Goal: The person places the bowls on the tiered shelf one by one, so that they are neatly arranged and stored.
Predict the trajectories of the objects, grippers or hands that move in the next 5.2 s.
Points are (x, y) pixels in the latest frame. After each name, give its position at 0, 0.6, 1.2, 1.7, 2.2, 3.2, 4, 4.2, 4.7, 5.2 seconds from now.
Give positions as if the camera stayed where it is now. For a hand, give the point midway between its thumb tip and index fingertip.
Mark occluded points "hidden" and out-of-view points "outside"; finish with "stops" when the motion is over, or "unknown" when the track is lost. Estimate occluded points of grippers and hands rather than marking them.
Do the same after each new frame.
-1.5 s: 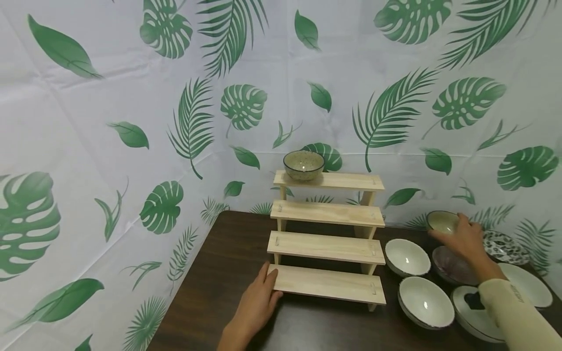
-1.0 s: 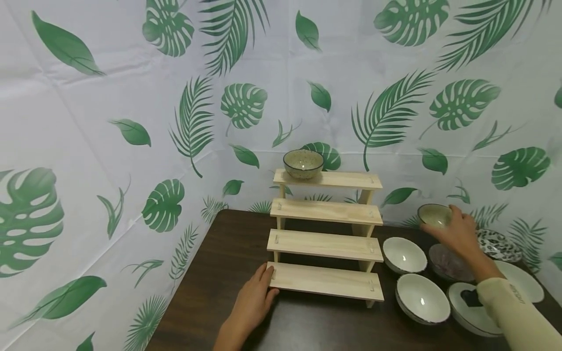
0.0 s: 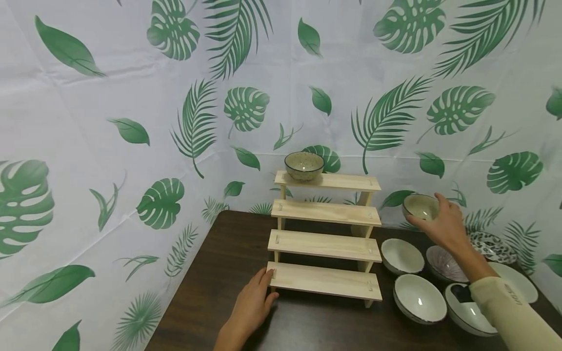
beige bowl with dark rim: (422, 210) (419, 205) (414, 198) (407, 189) (402, 183) (394, 177) (382, 173) (379, 172) (370, 174) (364, 172)
right hand: (426, 204) (422, 198) (417, 191) (410, 182) (405, 177) (397, 171) (384, 165) (381, 165) (372, 166) (367, 164)

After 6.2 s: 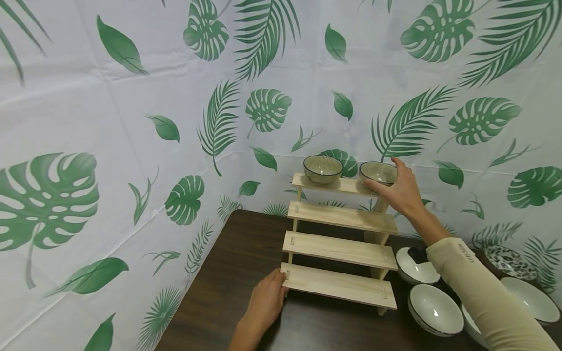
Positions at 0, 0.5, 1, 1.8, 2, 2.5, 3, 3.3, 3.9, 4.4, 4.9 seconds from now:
right hand: (382, 169) (383, 170) (395, 175) (412, 190) (416, 194) (427, 205) (443, 216) (452, 223) unknown

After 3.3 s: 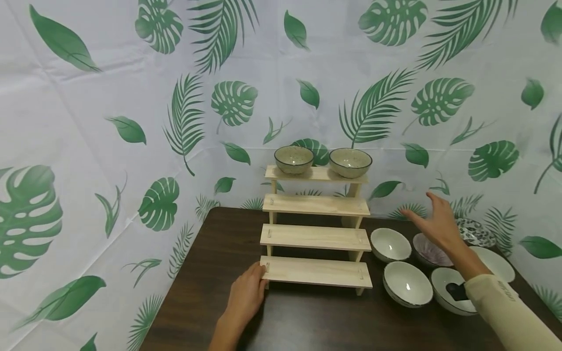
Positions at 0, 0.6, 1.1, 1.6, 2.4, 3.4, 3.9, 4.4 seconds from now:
purple striped bowl: (433, 251) (433, 251) (433, 251) (433, 251) (434, 248) (434, 242) (439, 238) (440, 235)

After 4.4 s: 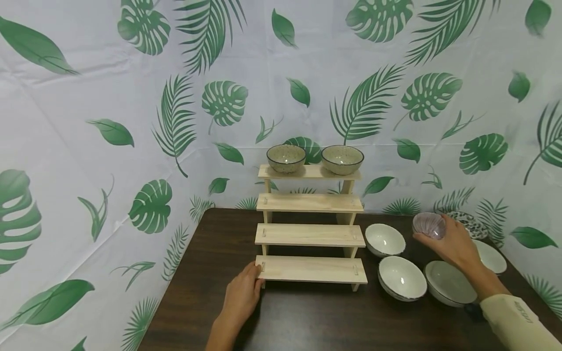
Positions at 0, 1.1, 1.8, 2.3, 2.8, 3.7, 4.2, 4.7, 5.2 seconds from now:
purple striped bowl: (431, 228) (416, 218) (407, 213) (401, 210) (392, 207) (378, 204) (370, 204) (358, 202) (344, 201)
right hand: (432, 223) (417, 212) (408, 208) (402, 205) (394, 202) (379, 199) (370, 199) (359, 197) (344, 196)

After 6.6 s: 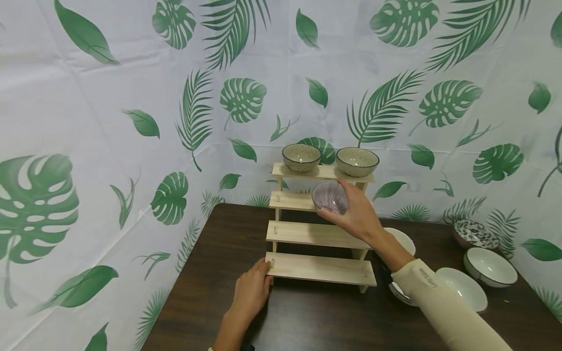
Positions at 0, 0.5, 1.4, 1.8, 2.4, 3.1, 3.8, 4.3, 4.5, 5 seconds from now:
purple striped bowl: (331, 199) (324, 198) (313, 194) (306, 192) (304, 192) stops
right hand: (331, 194) (322, 194) (312, 190) (305, 189) (303, 188) (298, 187) (307, 192) (319, 195) (324, 198) (339, 203)

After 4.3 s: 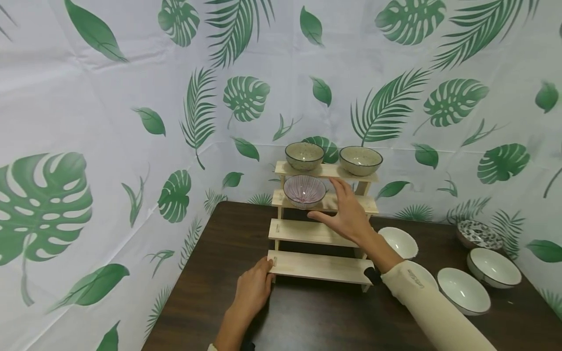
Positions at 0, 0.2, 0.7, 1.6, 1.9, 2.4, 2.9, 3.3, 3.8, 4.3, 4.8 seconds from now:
right hand: (322, 195) (327, 197) (342, 203) (374, 214) (384, 219) (399, 221) (408, 224) (405, 230) (397, 236) (391, 239) (395, 235)

